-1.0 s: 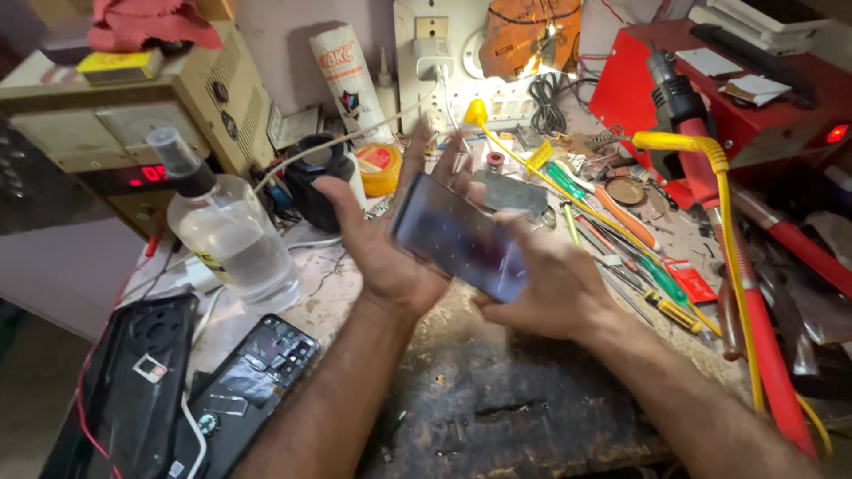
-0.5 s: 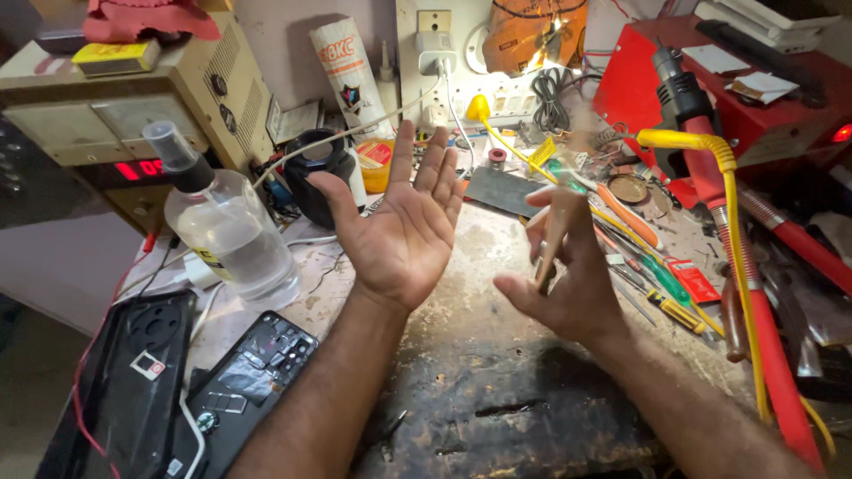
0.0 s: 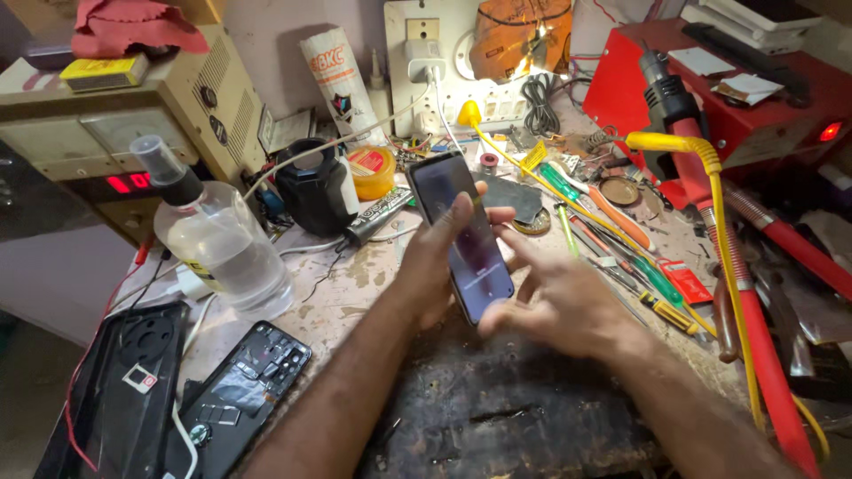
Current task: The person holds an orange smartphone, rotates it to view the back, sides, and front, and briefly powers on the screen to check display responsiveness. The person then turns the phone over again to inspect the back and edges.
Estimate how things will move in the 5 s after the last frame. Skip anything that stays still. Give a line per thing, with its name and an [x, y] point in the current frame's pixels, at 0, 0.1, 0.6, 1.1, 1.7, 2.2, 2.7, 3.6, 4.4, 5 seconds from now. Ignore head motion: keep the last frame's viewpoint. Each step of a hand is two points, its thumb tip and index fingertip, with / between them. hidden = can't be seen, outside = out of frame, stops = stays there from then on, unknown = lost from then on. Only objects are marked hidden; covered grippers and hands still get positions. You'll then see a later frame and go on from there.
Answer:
orange smartphone: [461, 237] [458, 244] [526, 235] [450, 240] [447, 241] [455, 218] [463, 218] [459, 214] [473, 232] [490, 235]
left hand: [464, 199]/[490, 194] [461, 199]/[493, 207] [355, 169]/[486, 191] [309, 178]/[440, 125] [311, 188]/[428, 132] [380, 188]/[447, 169] [473, 208]/[465, 190] [485, 212]/[456, 186] [468, 209]/[496, 205] [497, 228]/[488, 190]
right hand: [484, 321]/[504, 218] [507, 296]/[530, 212] [516, 275]/[566, 205] [474, 318]/[490, 228] [463, 316]/[480, 234] [459, 291]/[498, 221] [494, 271]/[480, 258] [483, 282]/[487, 233] [533, 234]/[512, 213] [530, 256]/[508, 214]

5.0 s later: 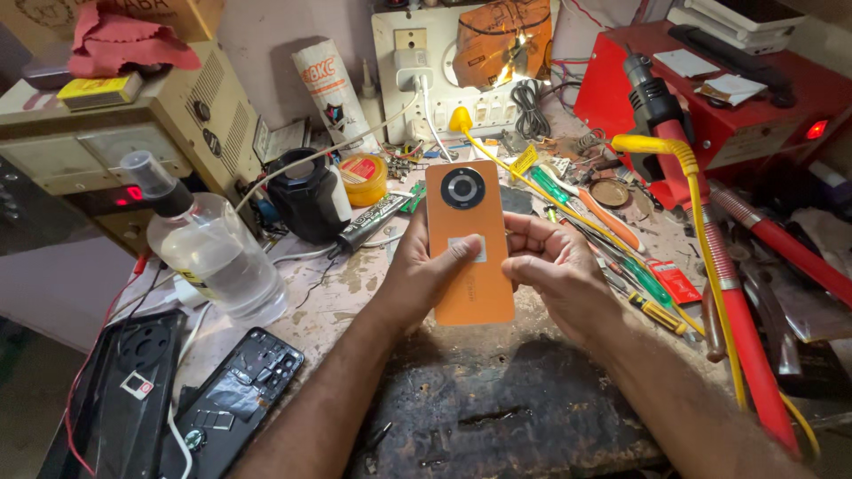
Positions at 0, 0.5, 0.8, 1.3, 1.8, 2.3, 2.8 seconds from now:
left hand: [473, 236]/[466, 200] [463, 223]/[449, 189] [484, 240]/[471, 209] [464, 231]/[453, 206] [476, 235]/[460, 198] [484, 247]/[469, 207] [466, 257]/[463, 206]
right hand: [508, 263]/[487, 222] [504, 256]/[488, 225] [518, 239]/[502, 237] [506, 259]/[481, 226] [520, 247]/[502, 234] [556, 204]/[524, 226] [505, 220]/[504, 233]

